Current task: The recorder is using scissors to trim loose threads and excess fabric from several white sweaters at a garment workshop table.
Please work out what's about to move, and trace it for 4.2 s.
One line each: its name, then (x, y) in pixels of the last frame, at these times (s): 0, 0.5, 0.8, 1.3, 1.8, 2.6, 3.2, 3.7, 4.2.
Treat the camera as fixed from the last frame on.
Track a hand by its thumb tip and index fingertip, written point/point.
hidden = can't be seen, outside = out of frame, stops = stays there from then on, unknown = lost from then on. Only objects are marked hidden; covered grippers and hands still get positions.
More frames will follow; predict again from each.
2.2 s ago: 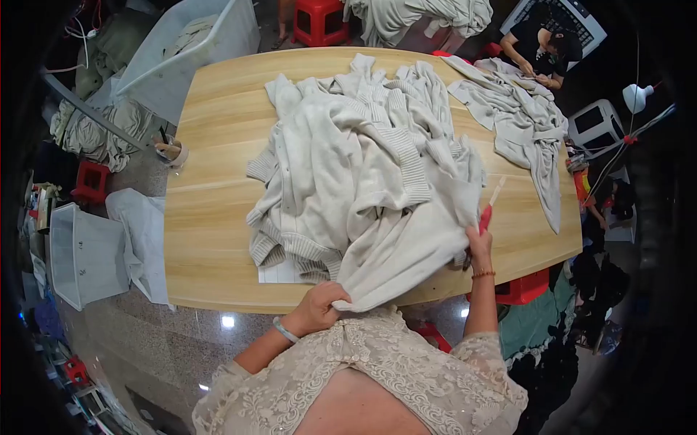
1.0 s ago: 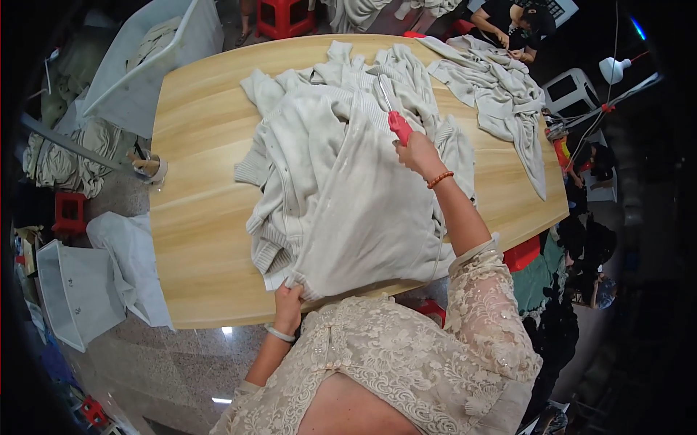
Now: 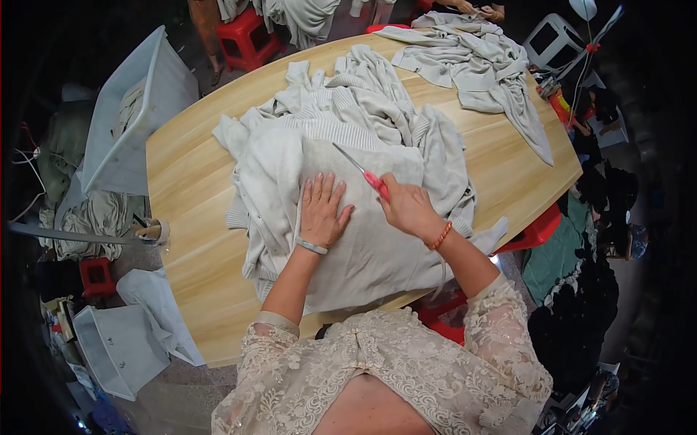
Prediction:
red-handled tool with a long metal tip: (375, 183) (375, 227) (372, 242) (363, 294) (360, 304) (404, 221) (407, 254) (402, 187) (261, 143)
off-white buttoned knit sweater: (354, 217) (357, 211) (347, 214) (350, 224) (345, 217) (344, 244) (341, 243) (309, 251) (285, 258)
left hand: (350, 207)/(342, 183) (332, 225)/(315, 202) (309, 252)/(296, 235) (303, 285)/(299, 281) (298, 297)/(297, 290) (401, 314)/(411, 306) (287, 283)/(287, 282) (256, 308)/(250, 305) (257, 340)/(252, 340)
right hand: (382, 198)/(388, 186) (386, 242)/(390, 227) (383, 255)/(385, 241) (379, 305)/(378, 292) (373, 312)/(369, 300) (392, 238)/(410, 235) (405, 280)/(414, 265) (387, 213)/(382, 209) (264, 177)/(271, 162)

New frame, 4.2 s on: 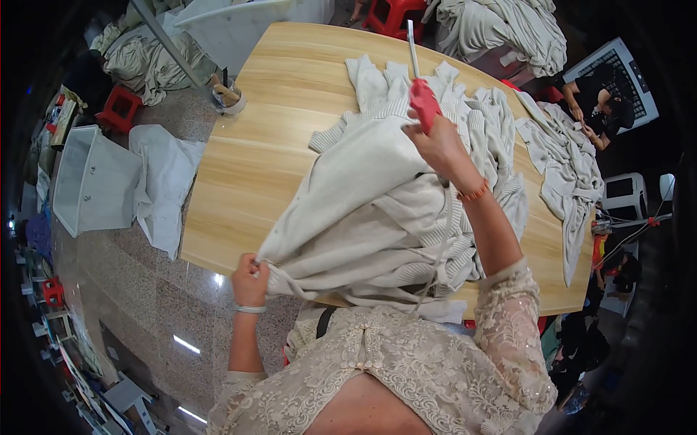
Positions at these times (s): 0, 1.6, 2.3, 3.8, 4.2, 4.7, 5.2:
red-handled tool with a long metal tip: (424, 103) (471, 272) (361, 267) (423, 300) (415, 298) (439, 306) (436, 305)
off-white buttoned knit sweater: (365, 207) (389, 220) (382, 216) (387, 217) (386, 212) (402, 212) (405, 209)
left hand: (263, 263)/(258, 259) (306, 230)/(303, 219) (294, 237)/(297, 234) (374, 246)/(379, 241) (362, 245)/(366, 241) (408, 248)/(418, 238) (410, 244)/(414, 237)
right hand: (407, 130)/(415, 124) (468, 277)/(474, 264) (366, 283)/(370, 269) (423, 310)/(428, 302) (417, 310)/(424, 301) (436, 316)/(442, 308) (435, 316)/(440, 307)

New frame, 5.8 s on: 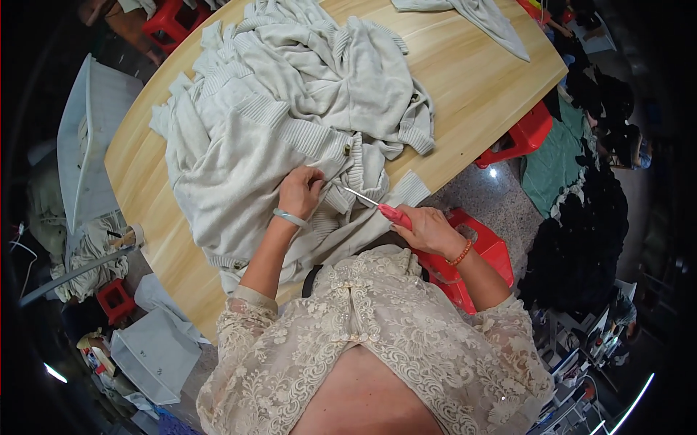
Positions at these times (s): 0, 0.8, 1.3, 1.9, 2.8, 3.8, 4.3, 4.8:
red-handled tool with a long metal tip: (393, 214) (402, 192) (407, 204) (361, 206) (296, 265) hidden hidden hidden
off-white buttoned knit sweater: (256, 179) (255, 183) (261, 183) (274, 190) (264, 195) (226, 269) (229, 255) (207, 281)
left hand: (320, 183)/(320, 176) (344, 167)/(344, 162) (332, 197)/(337, 186) (235, 268)/(228, 275) (239, 252)/(235, 253) (193, 371)/(186, 361) (194, 318)/(182, 298) (205, 377)/(194, 361)
right hand: (396, 227)/(402, 215) (405, 207)/(413, 199) (409, 218)/(413, 208) (364, 213)/(356, 202) (302, 271)/(294, 261) (296, 299)/(281, 284) (274, 245)/(265, 217) (239, 268)/(240, 256)

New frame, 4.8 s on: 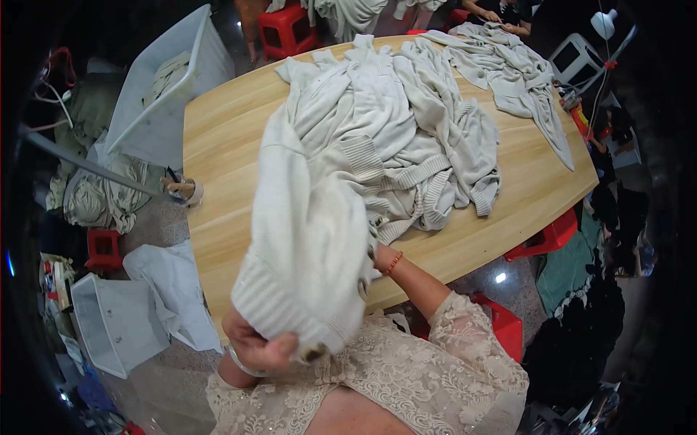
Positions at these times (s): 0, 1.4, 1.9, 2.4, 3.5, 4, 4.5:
red-handled tool with a long metal tip: hidden (412, 280) (363, 302) (355, 274) (411, 301) (423, 252) (419, 217)
off-white buttoned knit sweater: (310, 239) (313, 266) (305, 269) (298, 269) (303, 278) (314, 268) (320, 267)
off-white buttoned knit sweater: (354, 114) (354, 114) (354, 114) (354, 114) (354, 114) (354, 114) (330, 96)
left hand: (286, 336)/(282, 307) (227, 283)/(221, 283) (252, 322)/(234, 299) (249, 326)/(250, 319) (224, 301)/(220, 301) (264, 246)/(263, 240) (304, 179)/(308, 183)
right hand: (327, 252)/(319, 247) (420, 289)/(416, 275) (375, 312)/(378, 304) (353, 294)/(351, 280) (400, 324)/(404, 308) (427, 260)/(432, 258) (418, 226)/(422, 223)

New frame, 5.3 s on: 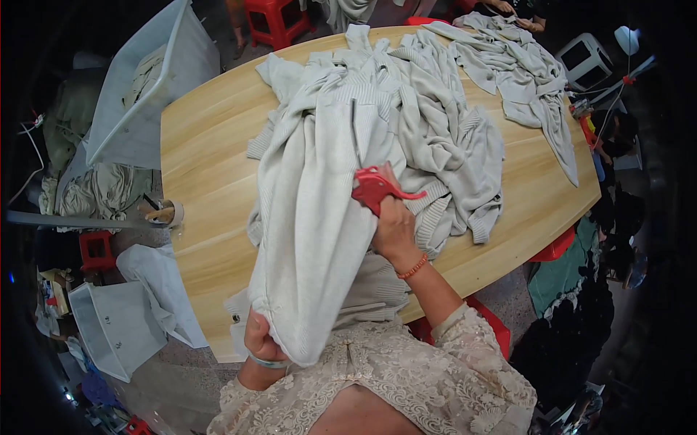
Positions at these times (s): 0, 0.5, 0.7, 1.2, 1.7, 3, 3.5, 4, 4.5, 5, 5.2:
red-handled tool with a long metal tip: (374, 189) (487, 187) (421, 167) (379, 248) (368, 241) (352, 216) (363, 192) (506, 357) (405, 256) (445, 295) (442, 320)
off-white buttoned knit sweater: (321, 217) (304, 262) (334, 227) (320, 229) (310, 237) (306, 179) (283, 229) (245, 362) (287, 283) (296, 283) (303, 273)
left hand: (237, 315)/(271, 275) (150, 293)/(154, 267) (284, 244)/(273, 230) (301, 258)/(298, 242) (279, 277)/(276, 266) (290, 252)/(285, 245) (254, 330)/(269, 301) (169, 381)/(172, 361) (222, 315)/(227, 310) (370, 326)/(382, 309) (385, 310)/(398, 287)
right hand: (365, 213)/(377, 195) (456, 208)/(454, 186) (415, 194)/(421, 182) (379, 272)/(385, 256) (367, 261)/(372, 251) (351, 236)/(353, 228) (353, 211)/(359, 204) (473, 361)/(462, 353) (410, 272)/(417, 269) (446, 303)/(451, 296) (445, 328)/(448, 321)

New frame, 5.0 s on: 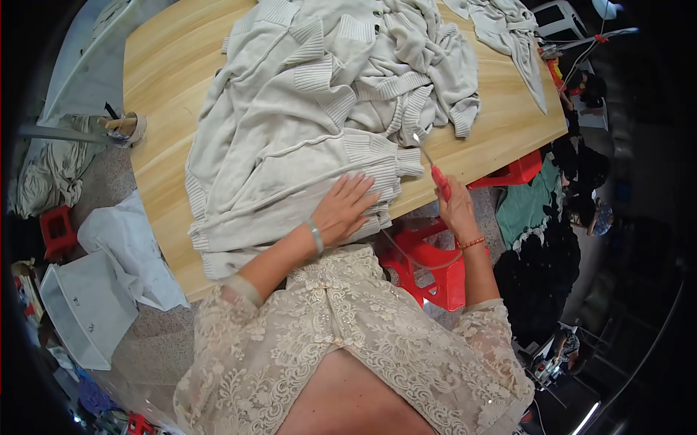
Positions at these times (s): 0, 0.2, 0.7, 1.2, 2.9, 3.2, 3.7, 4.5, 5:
red-handled tool with a long metal tip: (439, 179) (437, 208) (398, 213) (406, 216) (254, 256) (315, 231) (373, 181) (274, 8) (441, 92)
off-white buttoned knit sweater: (283, 158) (285, 160) (285, 159) (277, 159) (278, 163) (272, 161) (271, 147) (273, 122) (294, 123)
left hand: (363, 216)/(377, 191) (375, 203)/(388, 174) (373, 208)/(388, 177) (359, 213)/(366, 178) (207, 251)/(193, 237) (290, 230)/(278, 203) (246, 187)/(240, 174) (243, 207)/(239, 194) (228, 178)/(211, 158)
right hand: (440, 188)/(445, 180) (442, 217)/(445, 208) (404, 225)/(410, 215) (410, 230)/(416, 216) (275, 259)/(276, 249) (333, 235)/(320, 219) (373, 186)/(378, 180) (279, 28)/(289, 19) (437, 113)/(440, 109)

